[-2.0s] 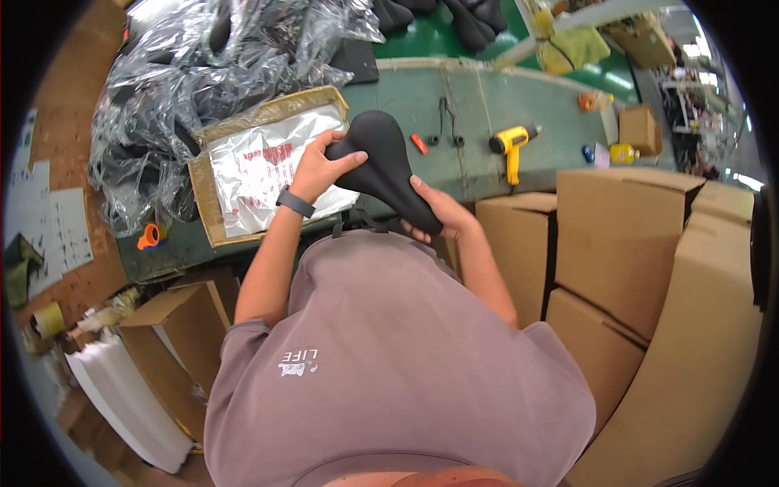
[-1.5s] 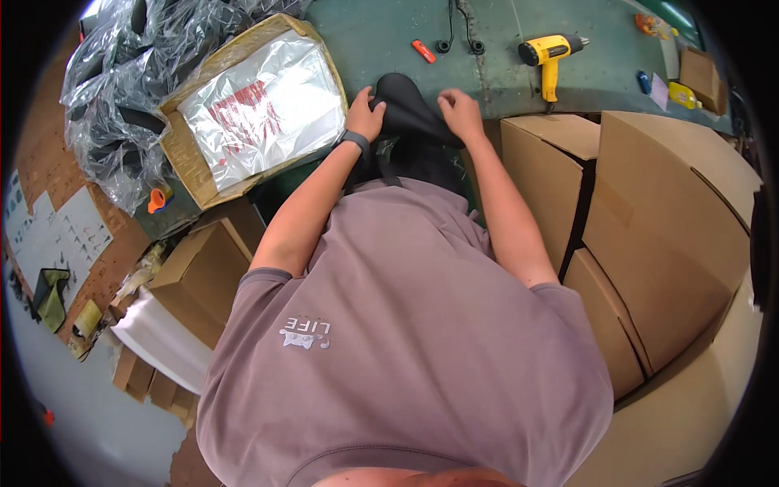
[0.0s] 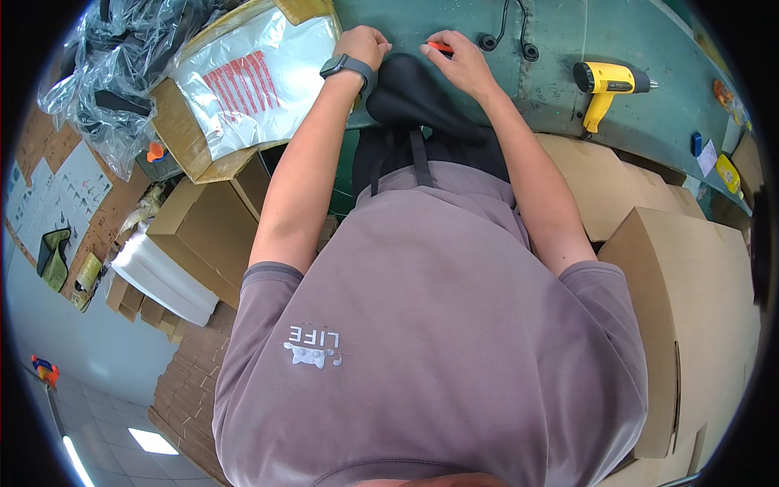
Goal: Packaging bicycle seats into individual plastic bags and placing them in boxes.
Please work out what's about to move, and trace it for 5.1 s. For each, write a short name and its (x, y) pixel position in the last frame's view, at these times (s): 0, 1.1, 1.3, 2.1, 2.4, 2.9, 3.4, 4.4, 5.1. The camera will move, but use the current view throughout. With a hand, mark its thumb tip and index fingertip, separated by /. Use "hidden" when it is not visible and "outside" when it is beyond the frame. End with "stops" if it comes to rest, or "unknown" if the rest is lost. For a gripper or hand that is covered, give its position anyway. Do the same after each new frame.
black bicycle seat: (416, 97) (409, 86) (409, 84) (412, 81) (409, 59) (319, 141) (213, 250) (205, 259) (204, 256)
orange lighter: (439, 47) (415, 41) (414, 39) hidden hidden (618, 435) outside outside outside
left hand: (389, 43)/(383, 43) (393, 22)/(387, 25) (394, 21)/(388, 24) (418, 89)/(431, 96) (420, 86)/(417, 82) (316, 260)/(295, 157) (225, 332)/(219, 238) (223, 338)/(212, 241) (223, 338)/(212, 241)
right hand: (424, 49)/(431, 40) (408, 48)/(418, 33) (409, 46)/(420, 32) (451, 62)/(449, 74) (485, 38)/(484, 42) (566, 256)/(672, 274) (217, 417)/(238, 485) (215, 423)/(223, 486) (209, 425)/outside

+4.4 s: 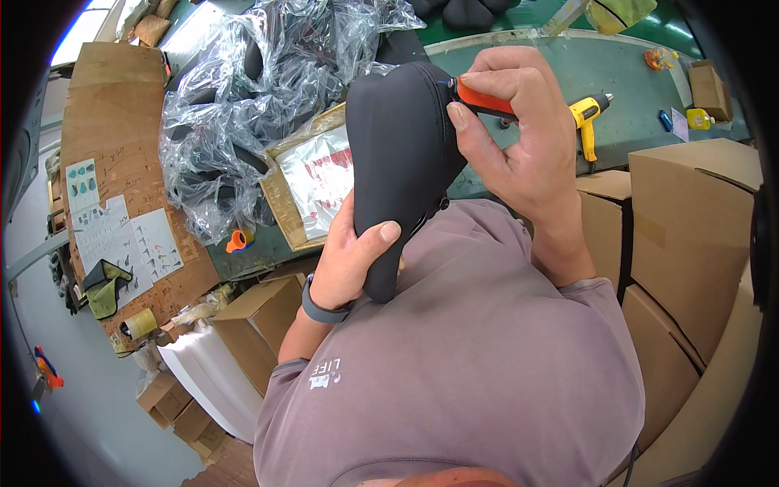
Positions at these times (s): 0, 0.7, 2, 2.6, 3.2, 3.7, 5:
black bicycle seat: (396, 156) (397, 153) (401, 150) (392, 140) (407, 145) (456, 160) (469, 178)
orange lighter: (486, 99) (490, 95) (493, 119) (479, 155) (548, 128) (496, 130) (492, 142)
left hand: (393, 221)/(380, 181) (394, 218)/(380, 180) (391, 208)/(392, 182) (385, 194)/(389, 179) (397, 191)/(399, 183) (466, 169)/(472, 177) (457, 158)/(438, 154)
right hand: (457, 108)/(476, 86) (454, 106)/(477, 77) (455, 130)/(497, 105) (440, 156)/(443, 126) (501, 108)/(499, 102) (482, 125)/(485, 129) (487, 139)/(497, 140)

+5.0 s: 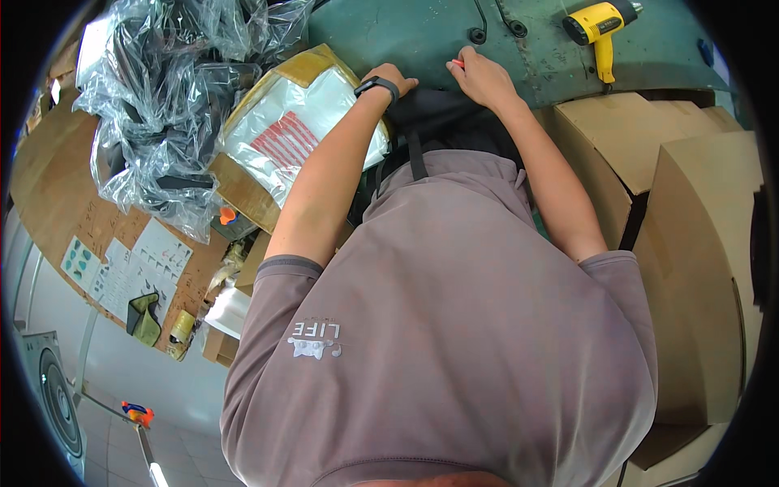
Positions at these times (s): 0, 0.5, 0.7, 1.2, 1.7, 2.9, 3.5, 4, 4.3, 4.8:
black bicycle seat: (436, 110) (430, 106) (424, 104) (423, 106) (432, 100) (361, 324) (351, 339) (349, 338) (351, 330) (351, 318)
orange lighter: (458, 63) (456, 76) (440, 75) (433, 78) (464, 89) (453, 235) (437, 247) (447, 268) (465, 256) (363, 103)
left hand: (417, 81)/(393, 78) (410, 65)/(406, 63) (409, 64)/(406, 62) (412, 53)/(409, 52) (416, 105)/(395, 89) (236, 265)/(344, 212) (223, 288)/(337, 239) (212, 284)/(322, 231) (213, 268)/(321, 216) (218, 295)/(276, 228)
right hand: (449, 63)/(466, 58) (443, 79)/(460, 74) (428, 80)/(440, 71) (423, 83)/(433, 74) (451, 109)/(466, 86) (366, 373)/(390, 390) (367, 387)/(364, 434) (350, 415)/(321, 454) (368, 414)/(315, 422) (399, 81)/(421, 44)

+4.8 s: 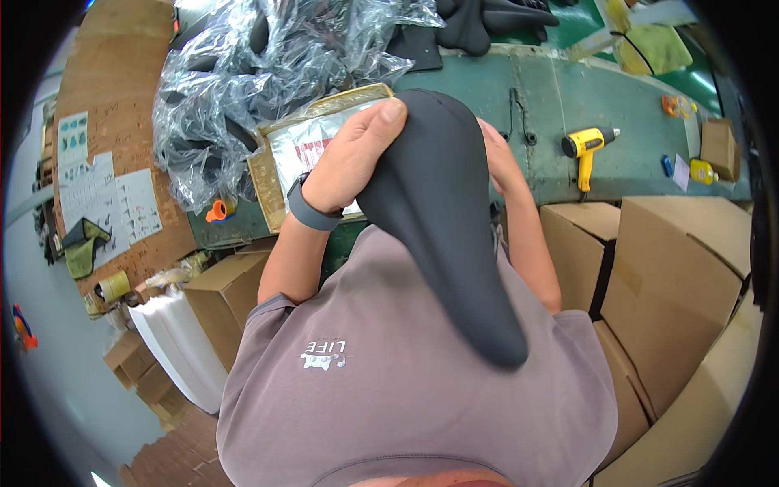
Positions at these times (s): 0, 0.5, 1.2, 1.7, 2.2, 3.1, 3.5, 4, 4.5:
black bicycle seat: (441, 207) (479, 178) (445, 171) (379, 162) (308, 169) (286, 155) (154, 122) hidden hidden
orange lighter: (453, 127) (415, 99) stops
clear plastic bag with red print: (307, 152) (307, 152) (293, 179) (261, 200) (168, 282) (123, 273) (151, 119) hidden hidden
left hand: (392, 98)/(423, 118) (387, 150)/(377, 152) (395, 165)/(392, 167) (344, 160)/(347, 161) (299, 206)/(300, 206) (249, 257)/(262, 253) (141, 145)/(149, 132) (400, 166)/(401, 153) (448, 130)/(445, 123)
right hand: (470, 128)/(483, 119) (485, 194)/(519, 161) (449, 194)/(457, 183) (403, 192)/(399, 155) (325, 204)/(325, 189) (300, 186)/(304, 159) (251, 199)/(234, 169) (522, 53)/(534, 36) (515, 49)/(534, 37)

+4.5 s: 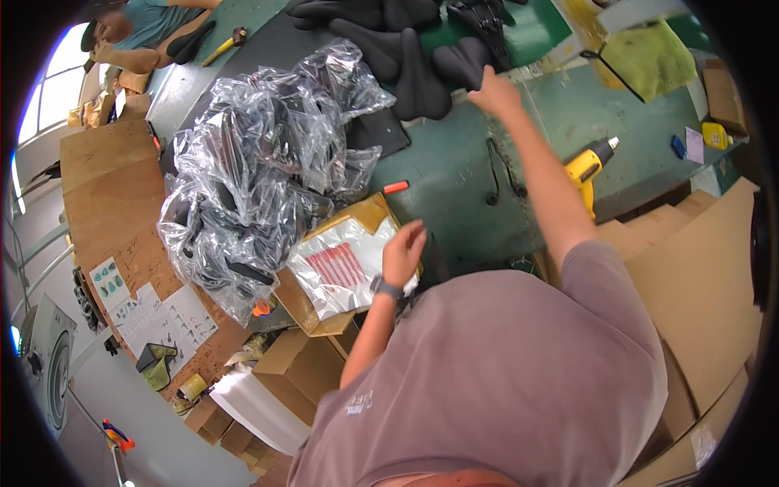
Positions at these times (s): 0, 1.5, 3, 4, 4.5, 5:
black bicycle seat: (463, 63) (446, 225) (445, 214) (392, 267) (316, 284) (266, 286)
black wire roller tool: (500, 173) (450, 224) (490, 169) (499, 176) stops
clear plastic bag with red print: (343, 262) (343, 262) (343, 262) (341, 270) (307, 328) (272, 321)
left hand: (424, 235)/(421, 224) (453, 238)/(475, 247) (439, 239)/(459, 243) (383, 252)/(388, 252) (280, 326)/(279, 323) (307, 405)/(291, 395)
right hand: (474, 94)/(491, 66) (437, 219)/(461, 210) (477, 199)/(495, 173) (411, 295)/(413, 276) (348, 316)/(344, 298) (268, 304)/(266, 290)

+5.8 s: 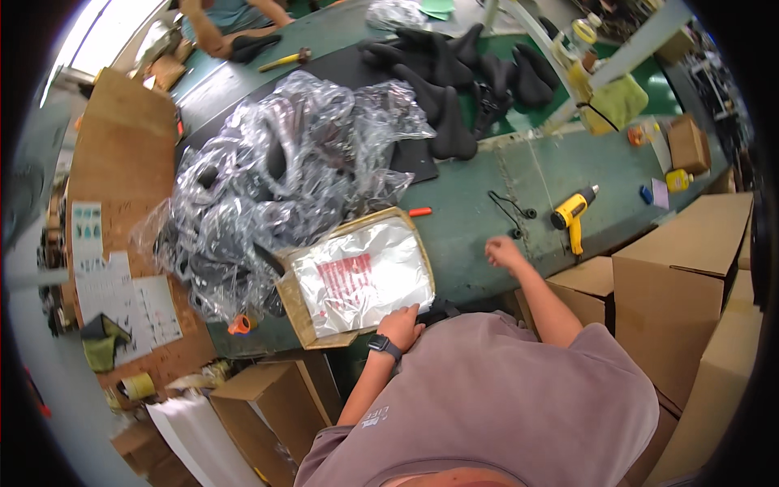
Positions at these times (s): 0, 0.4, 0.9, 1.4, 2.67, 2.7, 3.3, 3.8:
black wire roller tool: (510, 213) (511, 213) (513, 214) (514, 214) (470, 259) (471, 258) (479, 220) (484, 218)
black bicycle seat: (453, 131) (458, 134) (466, 179) (468, 250) (462, 258) (462, 257) (464, 259) (439, 274)
left hand: (422, 324)/(416, 306) (451, 297)/(441, 277) (464, 215)/(479, 225) (467, 266)/(473, 278) (473, 271)/(475, 279) (472, 271)/(474, 278) (468, 278)/(468, 278) (437, 318)/(422, 291)
right hand: (487, 245)/(483, 247) (453, 100)/(473, 95) (492, 188)/(489, 190) (514, 226)/(523, 208) (469, 250)/(487, 249) (469, 250)/(487, 249) (475, 218)/(489, 212) (426, 221)/(421, 204)

